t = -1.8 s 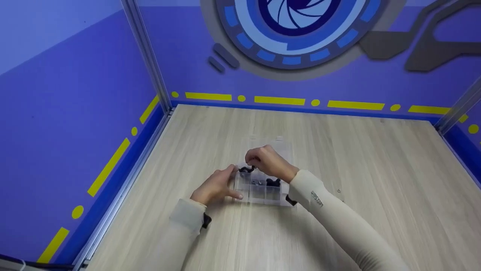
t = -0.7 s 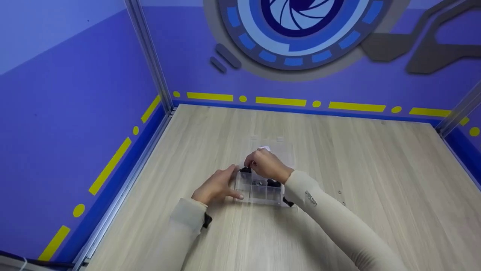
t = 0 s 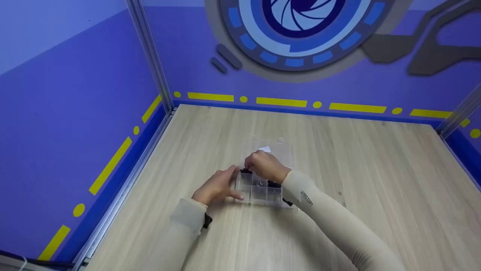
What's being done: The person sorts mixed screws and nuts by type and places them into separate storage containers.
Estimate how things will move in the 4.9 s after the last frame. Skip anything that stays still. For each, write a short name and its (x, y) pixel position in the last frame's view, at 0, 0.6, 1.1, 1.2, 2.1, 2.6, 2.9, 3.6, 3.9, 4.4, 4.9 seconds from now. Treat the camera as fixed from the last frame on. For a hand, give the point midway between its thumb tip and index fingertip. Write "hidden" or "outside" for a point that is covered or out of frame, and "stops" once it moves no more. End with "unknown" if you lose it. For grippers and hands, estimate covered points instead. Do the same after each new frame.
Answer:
right hand: (252, 170) (249, 170) (250, 171) (251, 171) (271, 164) (293, 169) (302, 176) (311, 187) (311, 188) (311, 188) (313, 183)

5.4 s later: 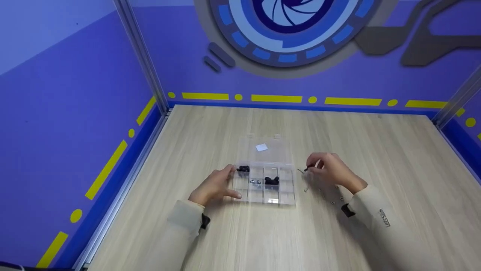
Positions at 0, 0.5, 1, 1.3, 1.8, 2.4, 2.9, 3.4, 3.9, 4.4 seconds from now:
black wing nut: (308, 168) (294, 162) (274, 157) (263, 158) (254, 158) (246, 162) (243, 165) (242, 166) stops
right hand: (309, 171) (296, 165) (277, 162) (267, 162) (257, 165) (252, 169) (250, 172) (247, 173) stops

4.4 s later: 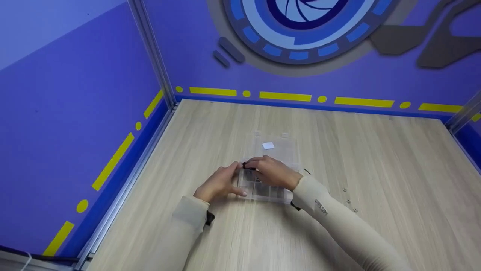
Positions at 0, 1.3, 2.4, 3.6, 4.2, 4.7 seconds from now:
thin metal screw: hidden hidden (323, 187) (304, 182) (292, 189) (290, 196)
right hand: (252, 171) (316, 187) (326, 191) (307, 184) (296, 192) (292, 199)

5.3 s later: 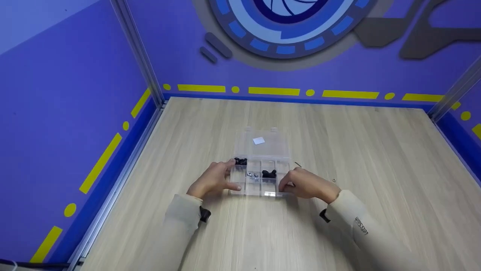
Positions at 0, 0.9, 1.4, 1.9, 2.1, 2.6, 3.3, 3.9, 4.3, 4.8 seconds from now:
thin metal screw: (298, 164) (298, 164) (298, 164) (298, 164) (298, 164) (296, 162) (296, 163) (293, 161) (291, 159) (288, 167)
right hand: (284, 193) (284, 187) (304, 164) (301, 162) (299, 162) (299, 164) (300, 167) (296, 163) (295, 164) (291, 172)

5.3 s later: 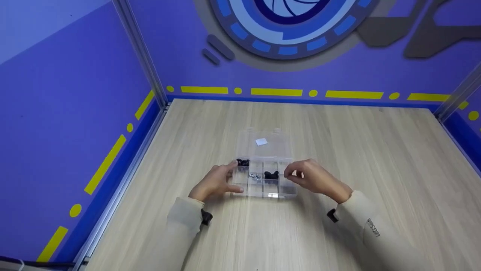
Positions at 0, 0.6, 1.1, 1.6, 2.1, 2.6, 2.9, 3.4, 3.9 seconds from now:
thin metal screw: (286, 177) (284, 185) (284, 189) (284, 193) (284, 193) (285, 195) hidden hidden hidden
right hand: (289, 180) (290, 186) (290, 190) (290, 194) (290, 195) (289, 194) (293, 185) (310, 180) (323, 192)

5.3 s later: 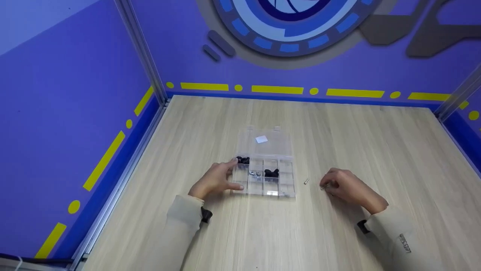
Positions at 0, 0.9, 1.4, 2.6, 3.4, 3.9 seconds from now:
thin metal screw: (322, 188) (323, 188) (322, 182) (294, 168) (284, 179) (285, 188)
right hand: (326, 191) (327, 192) (325, 185) (298, 173) (288, 182) (289, 187)

